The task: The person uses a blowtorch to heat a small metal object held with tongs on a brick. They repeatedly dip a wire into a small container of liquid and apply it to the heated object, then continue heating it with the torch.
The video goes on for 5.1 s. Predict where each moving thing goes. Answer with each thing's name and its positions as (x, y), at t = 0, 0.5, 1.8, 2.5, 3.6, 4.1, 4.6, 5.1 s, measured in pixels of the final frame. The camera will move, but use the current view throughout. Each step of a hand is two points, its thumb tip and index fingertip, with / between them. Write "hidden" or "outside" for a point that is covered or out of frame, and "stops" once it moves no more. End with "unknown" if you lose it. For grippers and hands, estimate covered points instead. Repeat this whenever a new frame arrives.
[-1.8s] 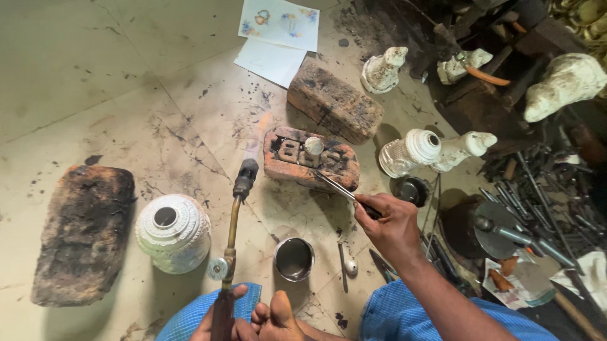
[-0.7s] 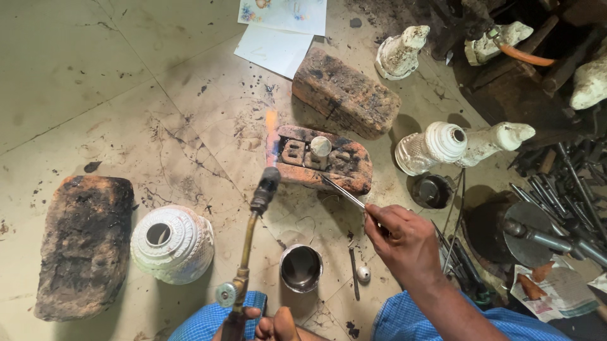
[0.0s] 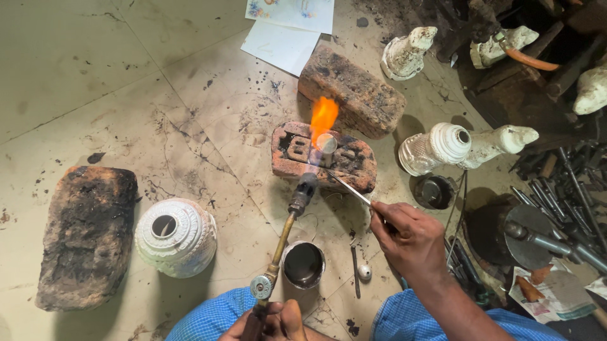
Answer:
long steel tweezers: (360, 197) (362, 192) (351, 200) (341, 178) stops
left hand: (267, 307)/(272, 290) (262, 316)/(283, 302) (273, 321)/(277, 307) (265, 327)/(278, 311) (282, 324)/(273, 312) (281, 322)/(271, 309) (276, 339)/(277, 322) outside/(281, 330)
right hand: (375, 216)/(375, 202) (378, 215)/(381, 203) (365, 218)/(366, 208) (352, 200)/(352, 189) (349, 198)/(347, 188) (350, 201)/(346, 187) (349, 201)/(346, 187) (347, 197)/(345, 186)

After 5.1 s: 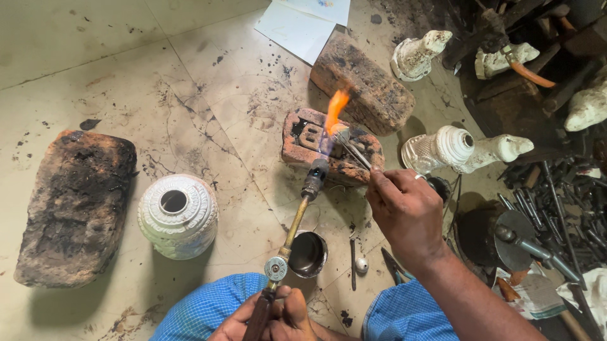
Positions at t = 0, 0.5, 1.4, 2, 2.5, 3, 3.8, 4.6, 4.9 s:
brass blowtorch with dark handle: (286, 245) (290, 246) (292, 247) (292, 247) (295, 251) (297, 254) (294, 250) (280, 236) (274, 230)
long steel tweezers: (363, 161) (364, 162) (363, 161) (364, 161) (393, 198) (393, 197) (405, 195) outside (569, 253)
left hand: (275, 331)/(281, 314) (280, 325)/(280, 305) (281, 322)/(278, 297) (281, 320)/(275, 292) (278, 321)/(277, 292) (278, 316)/(273, 286) (274, 319)/(275, 285) unknown
right hand: (371, 183)/(371, 173) (372, 182)/(372, 169) (370, 181)/(372, 168) (375, 184)/(377, 171) (396, 213)/(403, 202) (402, 216)/(406, 203) (419, 213)/(422, 204) outside/(604, 284) (535, 269)/(517, 265)

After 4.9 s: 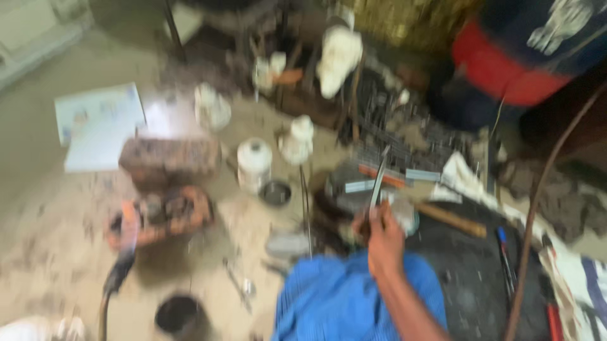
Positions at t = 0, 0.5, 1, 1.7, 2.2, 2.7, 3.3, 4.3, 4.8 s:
brass blowtorch with dark handle: outside outside (168, 338) outside outside outside outside outside outside
long steel tweezers: (378, 185) (372, 199) (270, 247) (184, 252) (238, 294) (221, 276) (238, 301) (179, 261) (136, 257)
right hand: (367, 213)/(358, 219) (366, 215)/(360, 218) (295, 256)/(288, 253) (201, 257)/(202, 247) (257, 300)/(256, 292) (244, 285)/(245, 276) (253, 305)/(255, 297) (193, 268)/(193, 256) (151, 262)/(146, 252)

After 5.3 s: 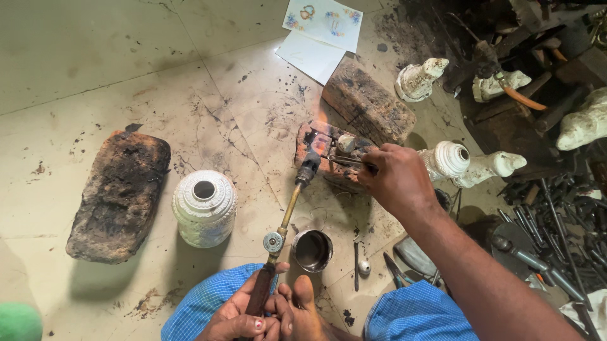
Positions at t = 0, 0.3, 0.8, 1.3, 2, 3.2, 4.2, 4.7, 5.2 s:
brass blowtorch with dark handle: (284, 225) (283, 226) (270, 221) (272, 223) (270, 221) (267, 220) (271, 221) (270, 219) (261, 219)
long steel tweezers: (353, 161) (348, 156) (343, 149) (341, 145) (346, 144) (337, 135) (335, 135) (340, 129) (408, 179)
left hand: (260, 318)/(285, 268) (258, 319)/(285, 269) (252, 319)/(275, 265) (252, 319)/(275, 265) (249, 317)/(274, 263) (246, 316)/(272, 262) (247, 317)/(274, 264) (245, 317)/(272, 263) (245, 309)/(267, 259)
right hand: (363, 172)/(368, 166) (361, 166)/(361, 158) (364, 147)/(363, 147) (359, 138)/(364, 138) (367, 144)/(367, 136) (350, 138)/(356, 141) (354, 127)/(358, 133) (353, 132)/(356, 127) (420, 184)/(418, 173)

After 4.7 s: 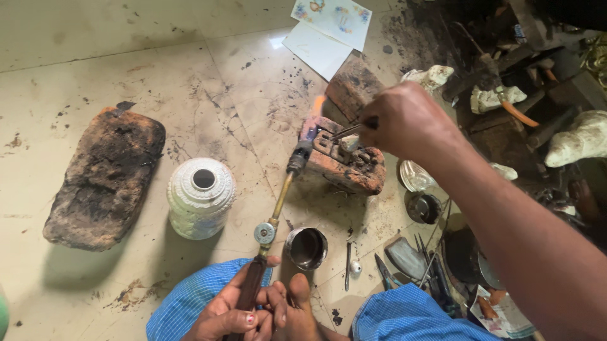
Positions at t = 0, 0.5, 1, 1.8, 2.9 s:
brass blowtorch with dark handle: (275, 217) (263, 215) (253, 215) (256, 215) hidden
long steel tweezers: (352, 130) (413, 184) (423, 179) (404, 194) (425, 198)
left hand: (248, 318)/(273, 262) (245, 309)/(266, 257) (242, 290)/(253, 260) (247, 292)/(257, 260) unknown
right hand: (365, 134)/(368, 129) (425, 190)/(423, 179) (435, 189)/(435, 180) (413, 204)/(413, 195) (437, 207)/(439, 200)

